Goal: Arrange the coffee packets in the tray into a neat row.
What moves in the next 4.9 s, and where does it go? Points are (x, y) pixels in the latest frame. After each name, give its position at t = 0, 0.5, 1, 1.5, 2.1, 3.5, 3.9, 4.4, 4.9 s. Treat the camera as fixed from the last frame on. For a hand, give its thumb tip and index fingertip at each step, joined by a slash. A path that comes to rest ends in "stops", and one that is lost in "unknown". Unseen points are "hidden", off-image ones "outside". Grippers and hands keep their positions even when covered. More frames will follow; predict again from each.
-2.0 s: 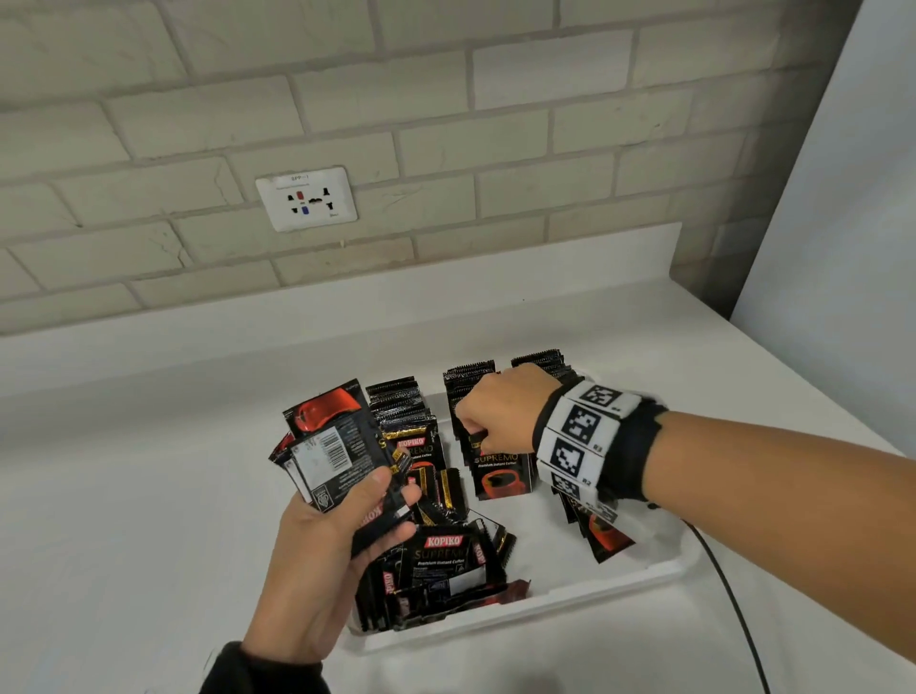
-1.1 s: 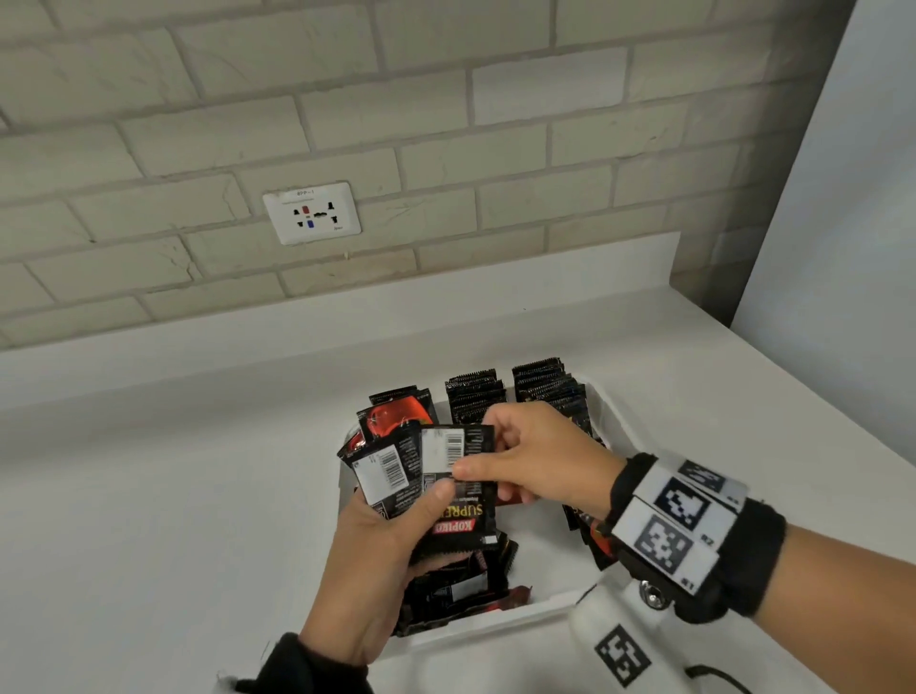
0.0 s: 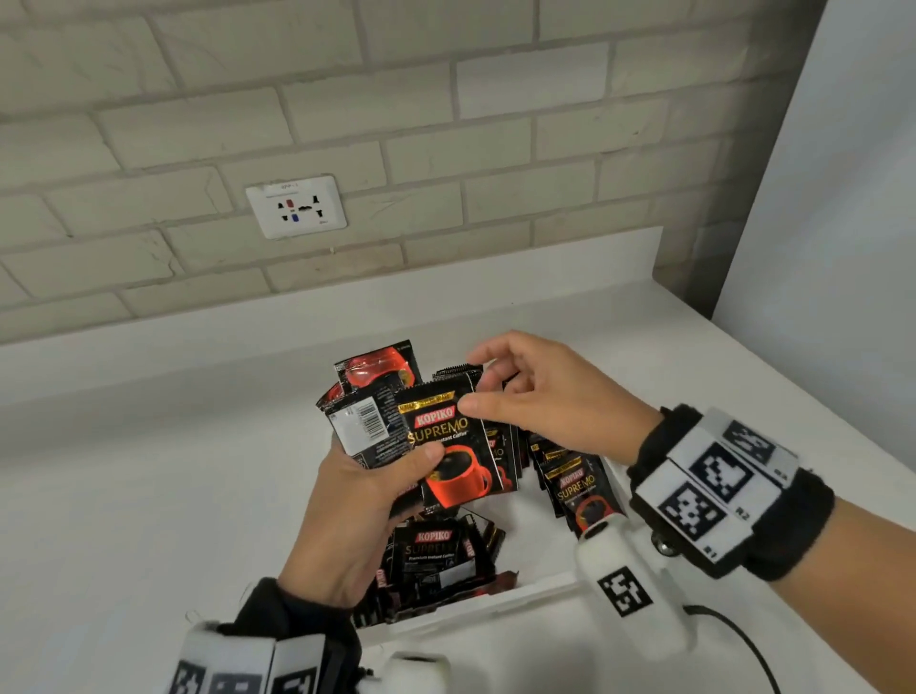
small bunch of black coffee packets: (378, 415) (328, 444) (363, 448) (372, 430) (378, 449) (376, 426) (396, 394) (429, 418) (447, 468)
black Kopiko coffee packet: (452, 441) (487, 436) (492, 461) (492, 471) stops
black Kopiko coffee packet: hidden hidden (375, 469) (409, 474) (479, 390) (501, 388) (429, 438) (465, 475) (487, 494)
left hand: (444, 455)/(432, 404) (344, 431)/(365, 431) (388, 454)/(397, 423) (421, 471)/(410, 422) (383, 442)/(405, 428) (376, 429)/(391, 402) (445, 421)/(437, 394) (429, 421)/(474, 413) (360, 442)/(444, 448)
right hand: (452, 402)/(454, 357) (493, 415)/(482, 401) (481, 421)/(479, 410) (391, 446)/(411, 422) (465, 380)/(475, 373) (517, 386)/(498, 379) (443, 424)/(425, 425) (471, 449)/(464, 445) (479, 461)/(481, 458)

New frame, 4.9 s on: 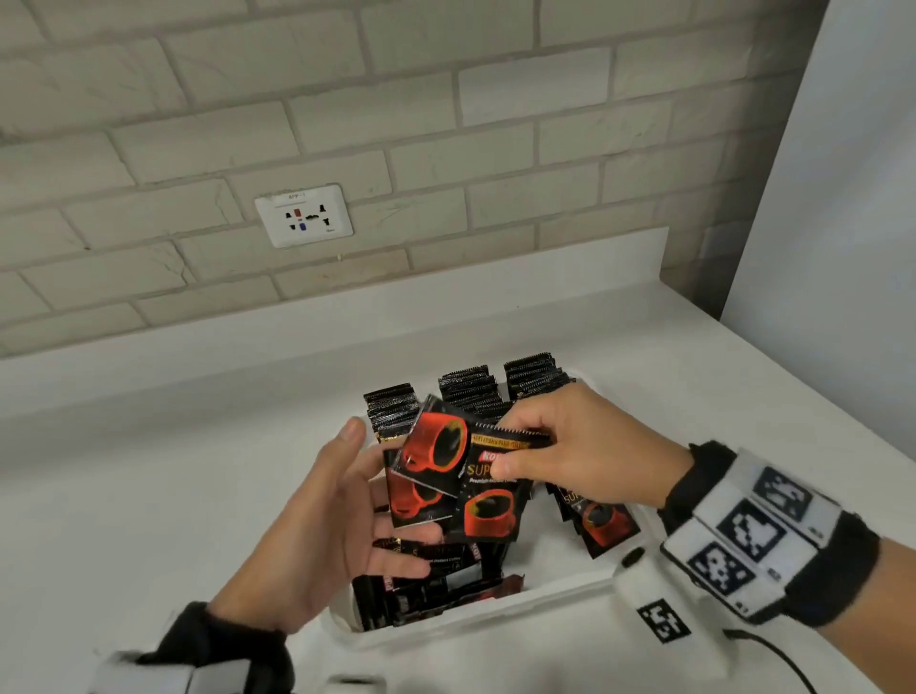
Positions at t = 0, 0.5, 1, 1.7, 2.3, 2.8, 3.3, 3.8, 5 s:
small bunch of black coffee packets: (451, 472) (466, 513) (472, 548) (478, 466) (464, 426) (500, 420) (499, 471) stops
black Kopiko coffee packet: (491, 498) (512, 524) (522, 545) (490, 467) (464, 433) (500, 423) (501, 474) hidden hidden
left hand: (363, 448)/(447, 452) (463, 503)/(487, 492) (507, 526)/(504, 506) (454, 424)/(482, 411) (474, 430)/(475, 387) (409, 370)/(392, 323) (455, 484)/(473, 466) (511, 506)/(524, 487) (527, 510)/(537, 485)
right hand: (483, 465)/(485, 462) (482, 509)/(490, 506) (479, 512)/(478, 514) (481, 437)/(480, 409) (458, 402)/(455, 334) (503, 418)/(485, 396) (502, 438)/(490, 429) (490, 430)/(490, 398) (589, 508)/(562, 516)

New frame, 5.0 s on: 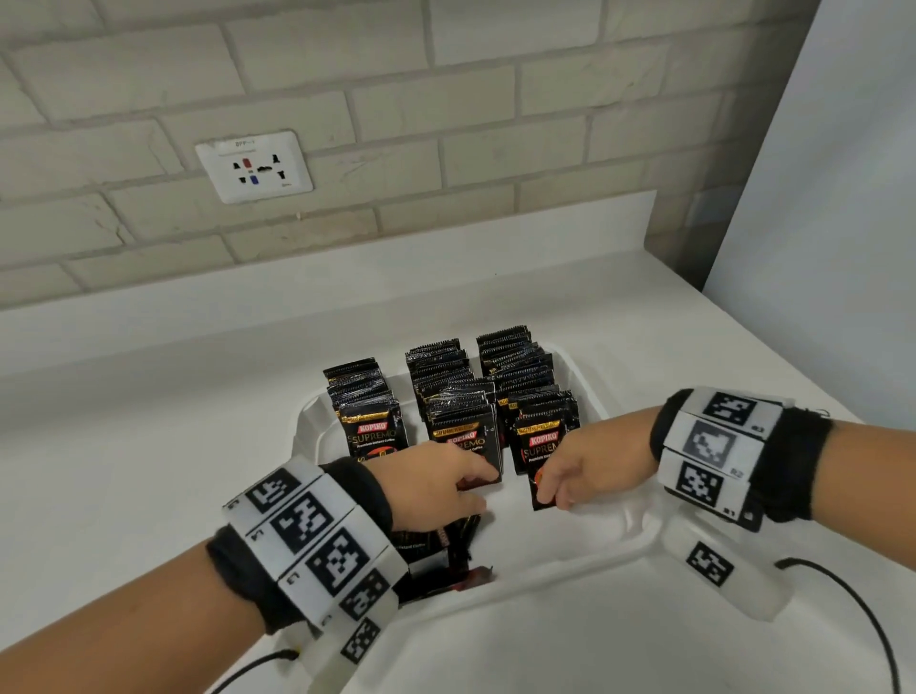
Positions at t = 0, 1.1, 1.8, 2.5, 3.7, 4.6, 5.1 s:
large bunch of black coffee packets: (368, 489) (368, 489) (382, 500) (379, 501) (278, 458) (196, 446) (231, 460)
left hand: (495, 495)/(508, 467) (382, 507)/(365, 442) (389, 527)/(378, 500) (382, 538)/(390, 507) (284, 430)/(290, 416) (206, 458)/(238, 426) (229, 467)/(257, 453)
right hand: (560, 492)/(533, 498) (423, 590)/(390, 568) (410, 626)/(373, 565) (418, 610)/(377, 564) (453, 493)/(426, 482) (346, 563)/(373, 501) (329, 546)/(359, 505)

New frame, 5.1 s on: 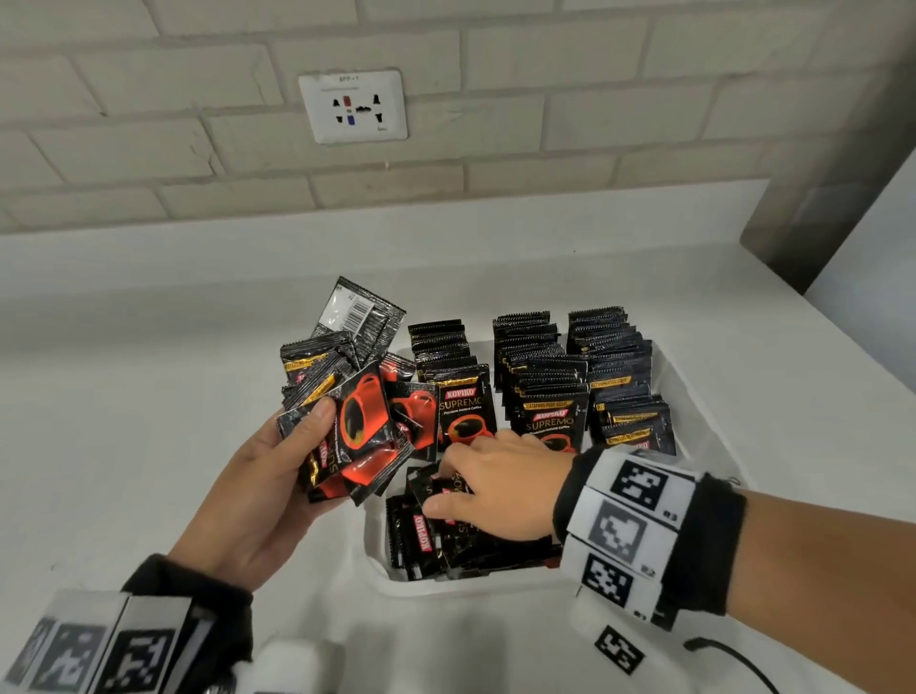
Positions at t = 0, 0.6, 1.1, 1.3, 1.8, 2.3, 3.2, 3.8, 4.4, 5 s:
large bunch of black coffee packets: (355, 401) (350, 401) (559, 408) (631, 392) (623, 377) (633, 435) (609, 437) (601, 404) (622, 433) (627, 396)
left hand: (335, 408)/(355, 398) (323, 413)/(349, 386) (538, 410)/(546, 380) (602, 384)/(593, 356) (690, 397)/(602, 367) (673, 403)/(538, 281) (604, 427)/(577, 386) (627, 403)/(611, 364) (616, 400)/(640, 381) (640, 375)/(539, 289)
right hand: (416, 502)/(436, 466) (403, 472)/(414, 463) (636, 405)/(656, 303) (751, 405)/(736, 263) (620, 439)/(639, 350) (638, 499)/(598, 400) (708, 358)/(648, 313) (586, 407)/(610, 335) (586, 433)/(613, 331) (596, 400)/(638, 323)

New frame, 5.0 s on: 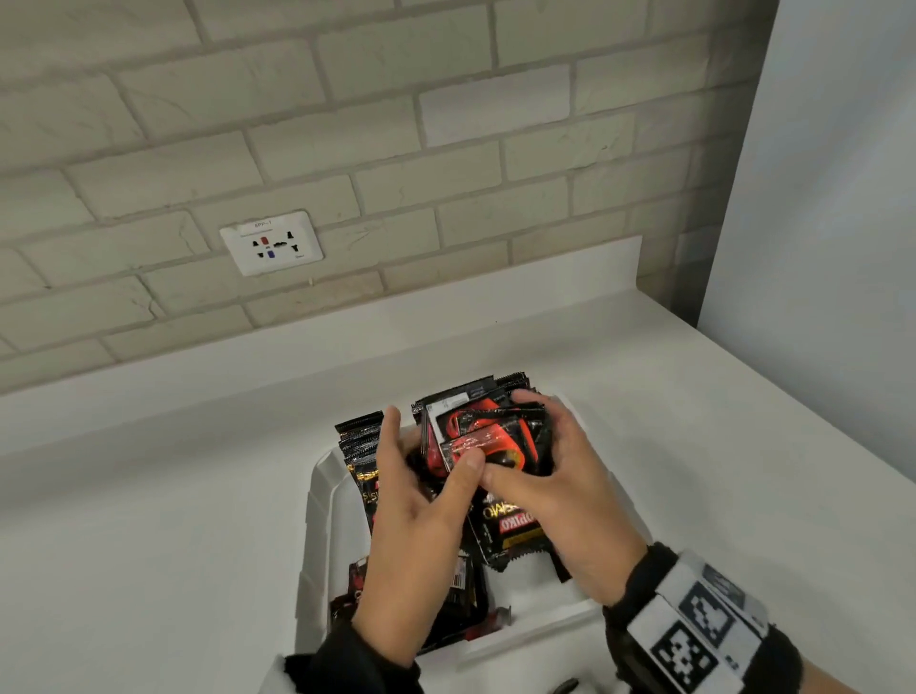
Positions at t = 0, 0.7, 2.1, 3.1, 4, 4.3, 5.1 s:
large bunch of black coffee packets: (487, 465) (504, 485) (424, 535) (137, 544) (193, 523) (213, 519) (408, 493)
pair of black coffee packets: hidden hidden (545, 436) (415, 407) (368, 510) (372, 515) hidden
left hand: (483, 447)/(411, 385) (509, 489)/(501, 500) (432, 509)/(460, 497) (168, 487)/(175, 460) (227, 487)/(249, 451) (245, 490)/(267, 454) (434, 460)/(464, 451)
right hand: (464, 473)/(495, 398) (481, 463)/(481, 431) (542, 432)/(521, 422) (428, 409)/(415, 383) (357, 485)/(346, 474) (353, 474)/(330, 458) (436, 508)/(462, 479)

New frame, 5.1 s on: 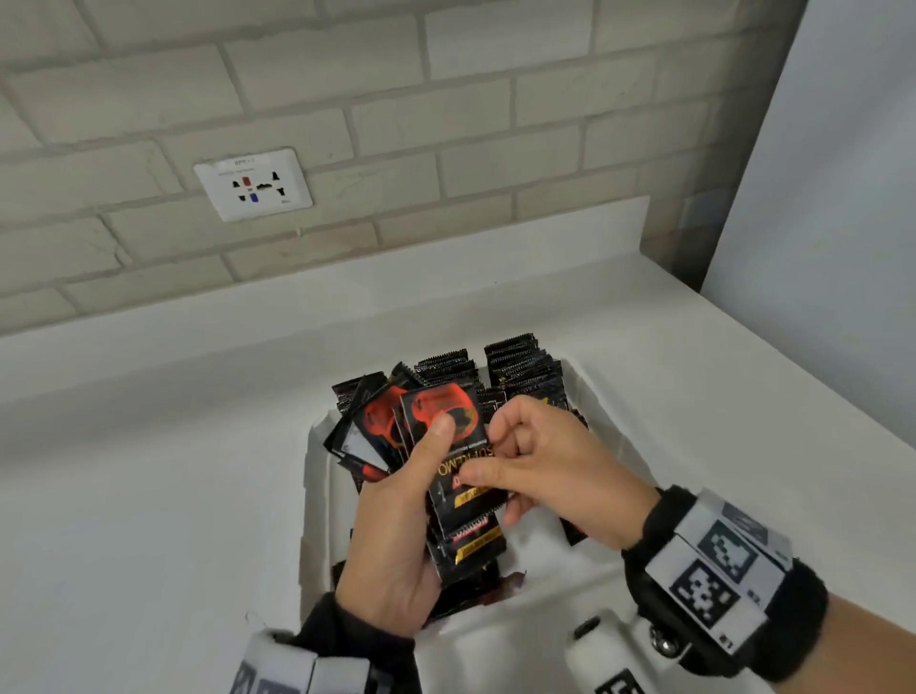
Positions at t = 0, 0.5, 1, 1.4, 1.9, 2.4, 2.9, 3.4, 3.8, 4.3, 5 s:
white plastic tray: (487, 504) (487, 504) (487, 504) (487, 504) (487, 504) (550, 464) (563, 454) (577, 465) (580, 467) (580, 484) (593, 480)
large bunch of black coffee packets: (426, 458) (426, 464) (276, 463) (237, 512) (302, 488) (410, 452) (427, 458) (437, 469) (402, 472) (386, 481) (495, 426)
pair of black coffee packets: (452, 451) (550, 433) (515, 391) (397, 435) (397, 459) (470, 434) (478, 432) (493, 440) (488, 441) (488, 441) hidden
left hand: (457, 423)/(485, 414) (467, 453)/(469, 425) (319, 446)/(333, 399) (279, 488)/(291, 459) (347, 474)/(358, 449) (438, 464)/(442, 442) (440, 473)/(454, 433) (457, 487)/(469, 447) (431, 481)/(443, 451) (421, 487)/(429, 454) (539, 413)/(547, 387)
right hand: (453, 473)/(479, 443) (528, 460)/(517, 441) (504, 411)/(499, 375) (392, 417)/(358, 409) (401, 425)/(370, 415) (467, 400)/(435, 402) (473, 396)/(457, 392) (485, 410)/(460, 393) (571, 344)/(575, 323) (722, 477)/(702, 412) (527, 491)/(551, 436)

